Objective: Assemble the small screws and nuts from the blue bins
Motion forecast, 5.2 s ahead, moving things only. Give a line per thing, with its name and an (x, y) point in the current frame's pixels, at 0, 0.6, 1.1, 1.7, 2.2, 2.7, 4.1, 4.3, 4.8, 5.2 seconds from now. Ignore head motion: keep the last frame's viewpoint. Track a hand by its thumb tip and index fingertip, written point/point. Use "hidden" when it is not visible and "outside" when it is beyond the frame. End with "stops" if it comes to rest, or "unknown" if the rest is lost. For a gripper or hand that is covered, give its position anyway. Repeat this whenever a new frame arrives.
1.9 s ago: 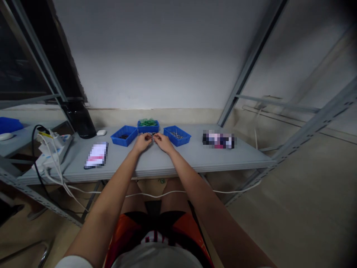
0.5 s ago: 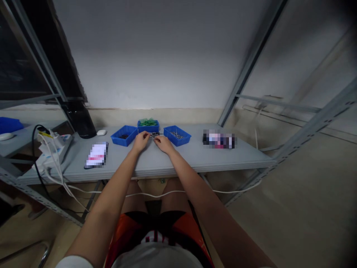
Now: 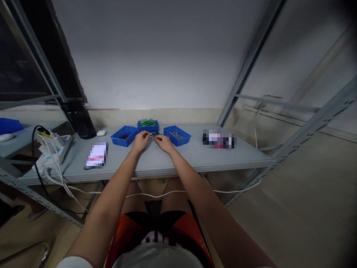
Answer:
left hand: (150, 135)/(151, 135) (153, 140)/(154, 142) (151, 138)/(152, 140) (150, 134)/(151, 135) (149, 134)/(150, 135) (152, 139)/(153, 140) (148, 134)/(149, 136) stops

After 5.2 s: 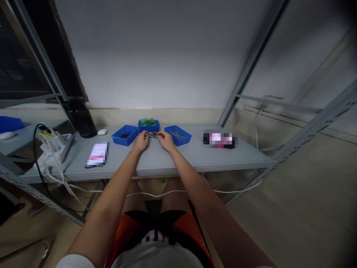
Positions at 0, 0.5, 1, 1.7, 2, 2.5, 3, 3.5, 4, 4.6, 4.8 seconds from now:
bunch of small silver screws: (156, 134) (169, 133) hidden hidden hidden hidden hidden hidden hidden hidden hidden
right hand: (158, 136)/(155, 135) (163, 131)/(171, 123) (163, 132)/(168, 124) (156, 140)/(155, 138) (157, 140)/(156, 138) (157, 140)/(156, 140) (157, 141)/(153, 139) (154, 140)/(150, 138) (155, 138)/(153, 137) (158, 134)/(156, 134) (158, 134)/(156, 134)

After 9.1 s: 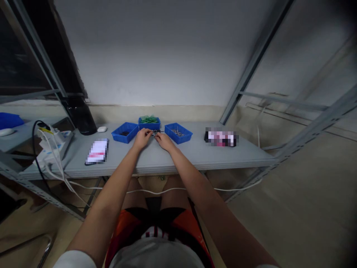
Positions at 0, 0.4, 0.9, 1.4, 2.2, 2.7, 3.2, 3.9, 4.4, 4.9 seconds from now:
right hand: (155, 137)/(153, 138) (159, 131)/(157, 132) (159, 131)/(157, 131) (158, 132)/(156, 133) (154, 137)/(153, 137) (161, 129)/(166, 121) (158, 137)/(155, 134) (158, 138)/(155, 137) stops

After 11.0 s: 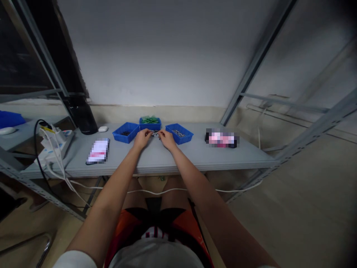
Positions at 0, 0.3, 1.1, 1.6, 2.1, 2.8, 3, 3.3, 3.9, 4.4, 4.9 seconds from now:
right hand: (158, 133)/(157, 134) (159, 132)/(157, 133) (155, 138)/(154, 139) (159, 132)/(157, 132) (158, 133)/(157, 135) (159, 136)/(155, 136) (158, 137)/(154, 136) (157, 137)/(154, 137) (163, 130)/(168, 121) (158, 139)/(156, 136) (157, 139)/(156, 137)

